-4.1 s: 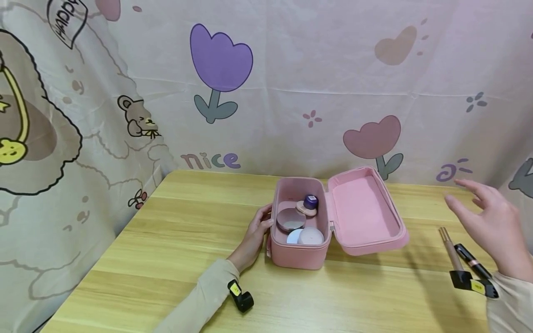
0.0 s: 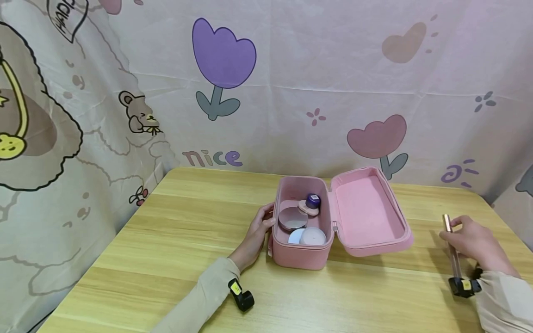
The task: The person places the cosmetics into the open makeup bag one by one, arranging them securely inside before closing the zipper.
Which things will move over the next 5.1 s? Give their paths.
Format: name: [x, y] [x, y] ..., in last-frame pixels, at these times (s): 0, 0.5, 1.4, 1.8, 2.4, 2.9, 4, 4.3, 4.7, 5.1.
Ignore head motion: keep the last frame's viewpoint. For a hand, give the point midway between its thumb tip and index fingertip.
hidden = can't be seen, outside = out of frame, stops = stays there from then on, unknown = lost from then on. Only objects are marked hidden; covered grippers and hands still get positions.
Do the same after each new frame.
lip gloss tube with gold cap: [452, 246] [449, 237] [448, 220] [448, 218] [432, 222] [414, 225] [386, 235] [376, 237] [368, 234] [359, 228]
right hand: [448, 233] [449, 223] [448, 205] [451, 204] [435, 213] [418, 219] [387, 229] [376, 232] [366, 226] [357, 221]

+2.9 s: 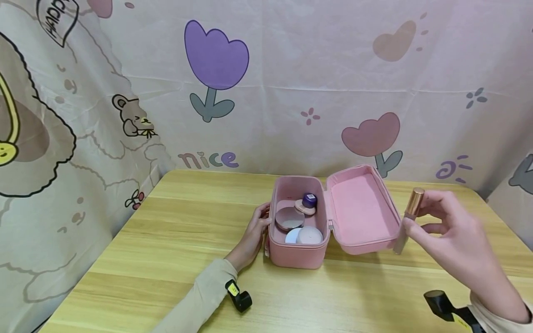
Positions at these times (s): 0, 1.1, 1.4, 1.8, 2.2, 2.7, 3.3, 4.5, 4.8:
lip gloss tube with gold cap: [408, 222] [381, 233] [370, 235] [363, 232] [353, 226] [337, 211] [315, 203] [278, 209] [276, 212]
right hand: [412, 215] [381, 226] [370, 230] [360, 224] [351, 219] [334, 203] [308, 192] [273, 195] [269, 198]

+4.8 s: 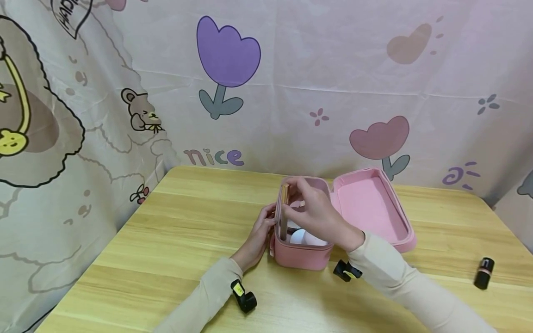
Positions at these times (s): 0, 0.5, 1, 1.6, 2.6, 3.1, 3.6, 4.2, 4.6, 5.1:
lip gloss tube with gold cap: [284, 212] [285, 215] [283, 221] stops
right hand: [278, 198] [279, 198] [275, 206] [273, 219] [277, 218] [276, 216] [278, 214] [290, 202] [320, 191] [364, 200]

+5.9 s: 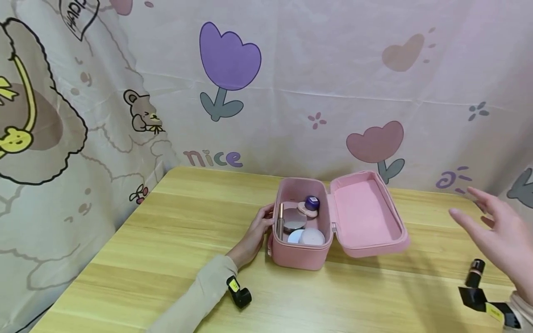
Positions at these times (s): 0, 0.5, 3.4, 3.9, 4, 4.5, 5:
black makeup stick: [475, 273] [475, 273] hidden hidden hidden [476, 246] [476, 241]
right hand: [462, 199] [499, 205] unknown

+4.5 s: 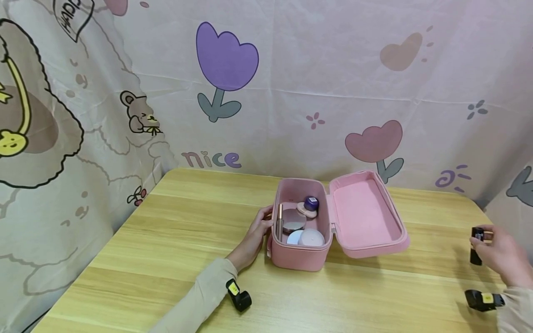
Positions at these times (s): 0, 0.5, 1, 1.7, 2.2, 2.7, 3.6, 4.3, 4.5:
black makeup stick: [476, 246] [476, 241] [472, 235] [472, 226] [466, 218] [456, 215] [445, 211] [431, 214] [422, 213]
right hand: [480, 238] [480, 235] [479, 229] [480, 218] [473, 209] [460, 203] [445, 203] [431, 208] [422, 209]

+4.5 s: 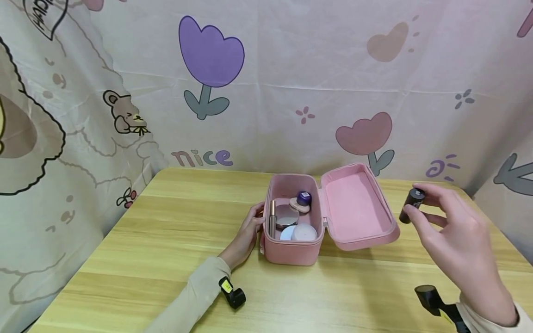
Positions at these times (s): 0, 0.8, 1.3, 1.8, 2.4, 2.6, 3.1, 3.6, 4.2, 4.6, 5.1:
black makeup stick: [411, 205] [376, 215] [359, 217] [337, 213] [320, 218] [315, 214] [296, 206] [283, 210] [276, 223] [275, 226] [275, 230]
right hand: [411, 202] [378, 213] [356, 216] [335, 213] [316, 215] [311, 210] [290, 201] [275, 203] [269, 218] [268, 221] [269, 229]

